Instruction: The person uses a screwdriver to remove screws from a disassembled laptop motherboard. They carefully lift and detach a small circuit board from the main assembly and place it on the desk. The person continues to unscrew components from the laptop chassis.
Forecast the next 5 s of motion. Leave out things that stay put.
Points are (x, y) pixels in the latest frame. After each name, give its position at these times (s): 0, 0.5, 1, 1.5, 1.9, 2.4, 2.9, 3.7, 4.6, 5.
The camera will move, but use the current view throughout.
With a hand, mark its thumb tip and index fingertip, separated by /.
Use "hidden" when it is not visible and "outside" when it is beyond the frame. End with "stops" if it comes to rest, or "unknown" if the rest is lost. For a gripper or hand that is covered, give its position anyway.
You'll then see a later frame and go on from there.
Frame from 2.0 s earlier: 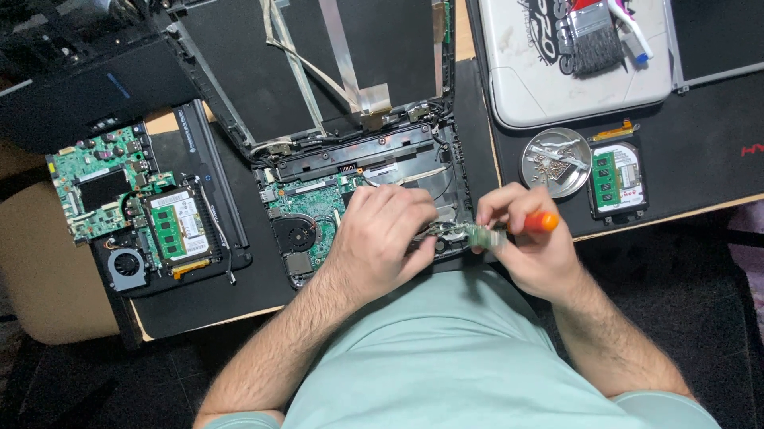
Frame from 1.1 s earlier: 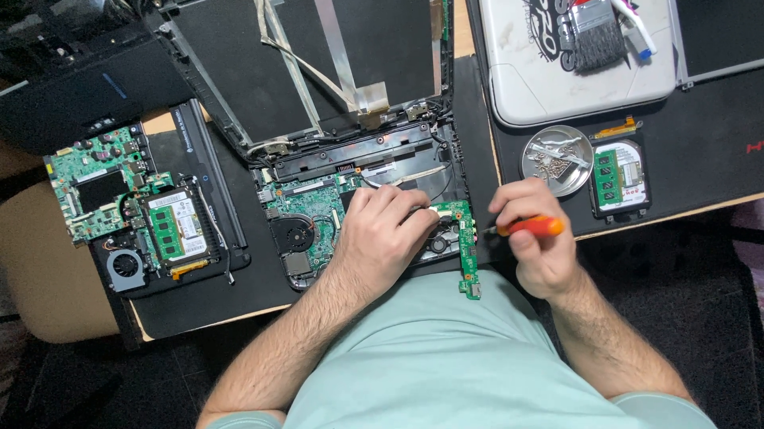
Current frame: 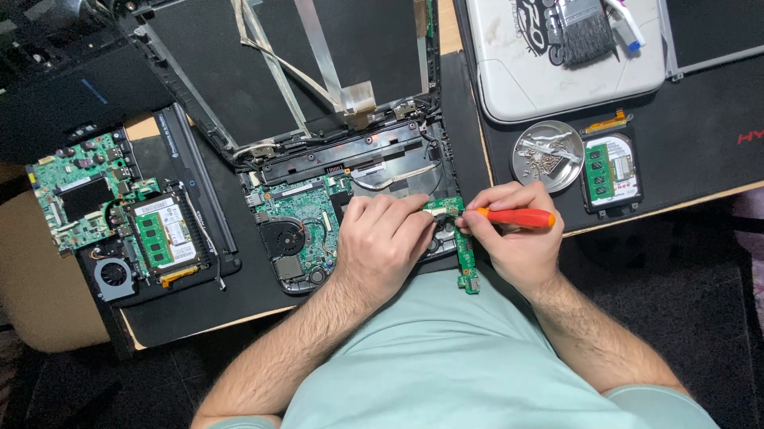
orange and red screwdriver: (513, 217) (512, 213) (509, 211) (517, 204) (497, 224) (482, 218) (477, 222) (480, 229) (475, 227) (548, 234)
small L-shaped green circuit board: (463, 242) (463, 242) (464, 246) (464, 247) (463, 250) (461, 254) (460, 258) (458, 259) (459, 263) (461, 244)
left hand: (433, 215)/(430, 216) (436, 215)/(429, 216) (438, 220)/(429, 221) (436, 221)/(426, 222) (431, 218)/(416, 231) (427, 219)/(414, 232) (425, 222)/(414, 233) (433, 236)/(420, 228) (433, 232)/(418, 229) (437, 219)/(428, 217)
right hand: (465, 212)/(494, 206) (464, 212)/(490, 206) (462, 215)/(485, 208) (473, 207)/(494, 198) (450, 228)/(472, 212) (449, 224)/(467, 179) (447, 224)/(460, 185) (448, 226)/(459, 196) (447, 229)/(449, 202) (525, 237)/(518, 245)

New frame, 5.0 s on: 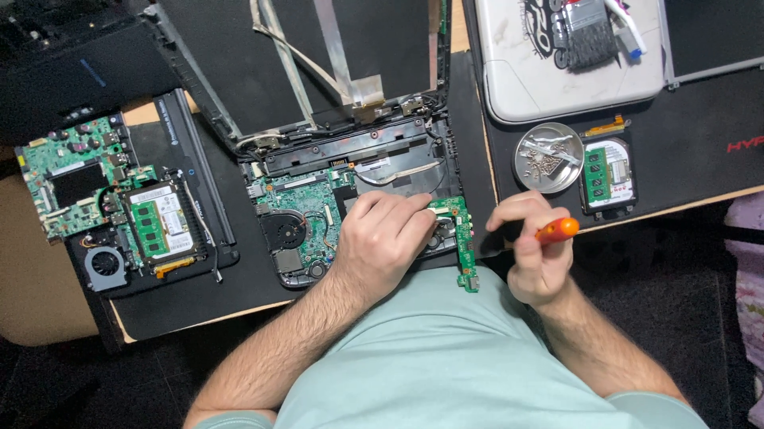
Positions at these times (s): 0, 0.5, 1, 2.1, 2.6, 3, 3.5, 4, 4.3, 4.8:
orange and red screwdriver: (549, 232) (523, 282) (611, 211) (743, 142) (706, 155) (696, 162) (697, 166) (691, 170) (679, 180) (674, 183)
small L-shaped green circuit board: (463, 241) (480, 245) (524, 217) (648, 169) (640, 165) (639, 166) (638, 166) (637, 169) (644, 170) (646, 167)
left hand: (439, 216)/(431, 214) (438, 218)/(434, 216) (480, 244)/(491, 231) (555, 254)/(577, 208) (553, 257)/(581, 203) (550, 259)/(580, 202) stops
right hand: (527, 235)/(519, 243) (478, 247)/(502, 269) (532, 220)/(580, 219) (668, 155)/(722, 155) (651, 178)/(693, 171) (646, 187)/(683, 174) (652, 188)/(679, 176) (653, 195)/(673, 176) (626, 221)/(679, 163) (629, 221)/(673, 162)

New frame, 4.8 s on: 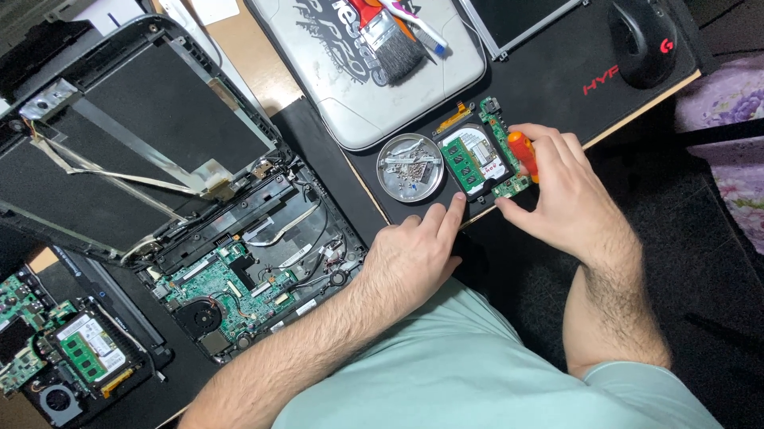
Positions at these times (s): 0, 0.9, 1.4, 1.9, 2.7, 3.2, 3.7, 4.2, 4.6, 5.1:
orange and red screwdriver: (524, 155) (395, 243) (327, 271) (315, 298) (317, 307) (318, 311) (342, 301) (372, 336) (432, 313) (531, 202)
short black cable with white connectors: (315, 275) (315, 275) (315, 275) hidden hidden (280, 263) (273, 270) (326, 276) (404, 246) (489, 162)
left hand: (456, 259)/(460, 196) (232, 345)/(231, 368) (232, 330)/(229, 339) (251, 312)/(252, 313) (256, 309)/(255, 308) (261, 310)/(250, 307) (245, 305)/(240, 310) (291, 334)/(285, 336) (320, 326)/(296, 304) (247, 316)/(237, 318)
right hand: (503, 202)/(514, 137) (380, 251)/(378, 263) (310, 293)/(317, 253) (294, 308)/(292, 299) (297, 313)/(296, 307) (290, 316)/(300, 309) (315, 296)/(313, 289) (319, 300)/(309, 300) (383, 282)/(375, 270) (498, 161)/(497, 163)

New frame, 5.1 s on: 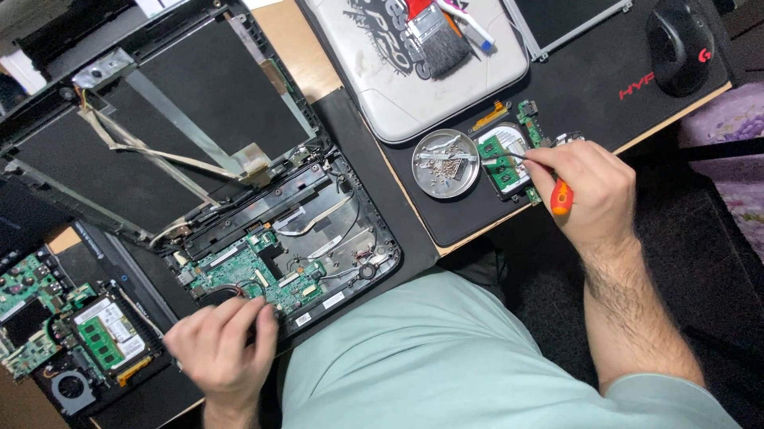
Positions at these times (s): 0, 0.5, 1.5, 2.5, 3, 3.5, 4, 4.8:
orange and red screwdriver: (561, 195) (591, 148) (386, 258) (392, 258) (394, 247) (407, 220) (402, 209) (385, 209)
short black cable with white connectors: (519, 155) (552, 109) (514, 135) (514, 135) (514, 135) (514, 135) (514, 135) hidden
left hand: (269, 300)/(259, 301) (246, 316)/(240, 312) (294, 297)/(290, 298) (291, 301)/(274, 302) (211, 335)/(209, 343) (218, 336)/(217, 361) (227, 325)/(224, 333) (194, 366)/(212, 369)
right hand: (529, 154)/(529, 156) (568, 117)/(570, 119) (346, 245)/(340, 237) (351, 245)/(347, 235) (356, 234)/(376, 220) (382, 220)/(395, 208) (380, 212)/(387, 197) (362, 215)/(387, 189)

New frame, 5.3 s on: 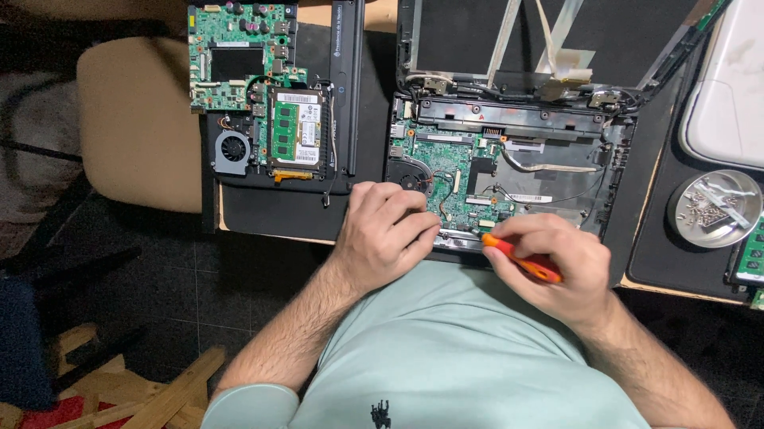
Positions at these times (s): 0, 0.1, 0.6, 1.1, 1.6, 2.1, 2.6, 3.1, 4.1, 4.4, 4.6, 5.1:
orange and red screwdriver: (521, 259) (511, 256) (508, 249) (503, 246) (498, 246) (530, 258) (581, 147) (544, 151) (508, 155) (507, 155) (559, 142) (531, 189)
left hand: (439, 219)/(433, 223) (440, 219)/(433, 224) (440, 223)/(437, 222) (442, 224)/(440, 223) (442, 224)/(439, 225) (443, 221)/(452, 201) (487, 180)/(483, 156) (491, 190)/(485, 150) (490, 197)/(463, 164) (487, 196)/(467, 161) (488, 195)/(476, 150) (489, 193)/(481, 148)
right hand: (487, 249)/(511, 257) (480, 246)/(486, 254) (481, 237)/(490, 243) (478, 236)/(488, 242) (475, 238)/(485, 244) (491, 249)/(511, 256) (538, 149)/(552, 142) (507, 147)/(529, 140) (491, 158)/(488, 147) (483, 158)/(486, 149) (514, 142)/(521, 137) (514, 154)/(519, 152)

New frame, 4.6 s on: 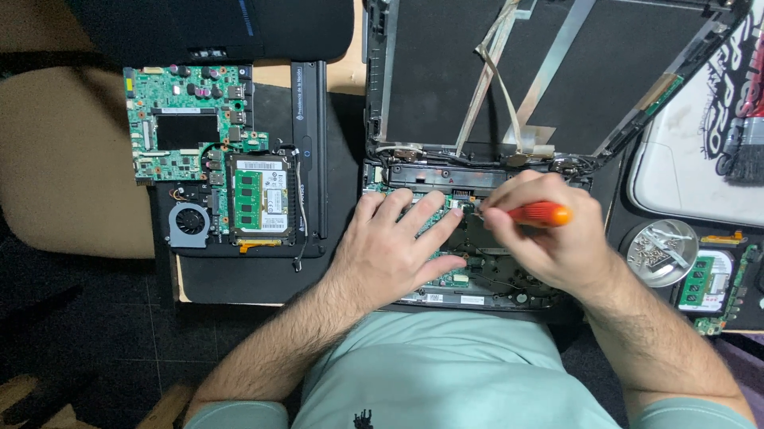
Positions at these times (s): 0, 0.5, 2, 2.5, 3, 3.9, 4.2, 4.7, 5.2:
orange and red screwdriver: (530, 214) (504, 249) (499, 218) (549, 223) (540, 220) (420, 200) (404, 218) (413, 212) (427, 177)
left hand: (465, 263)/(451, 215) (466, 260)/(455, 213) (466, 268)/(450, 216) (469, 268)/(454, 213) (403, 236)/(392, 237) (406, 246)/(369, 196) (407, 243)/(369, 197) (407, 243)/(368, 192) (404, 241)/(367, 190)
right hand: (488, 211)/(495, 208) (486, 214)/(490, 213) (465, 214)/(473, 210) (513, 219)/(528, 212) (503, 214)/(522, 210) (401, 196)/(399, 188) (382, 223)/(383, 206) (396, 212)/(391, 201) (407, 176)/(407, 162)

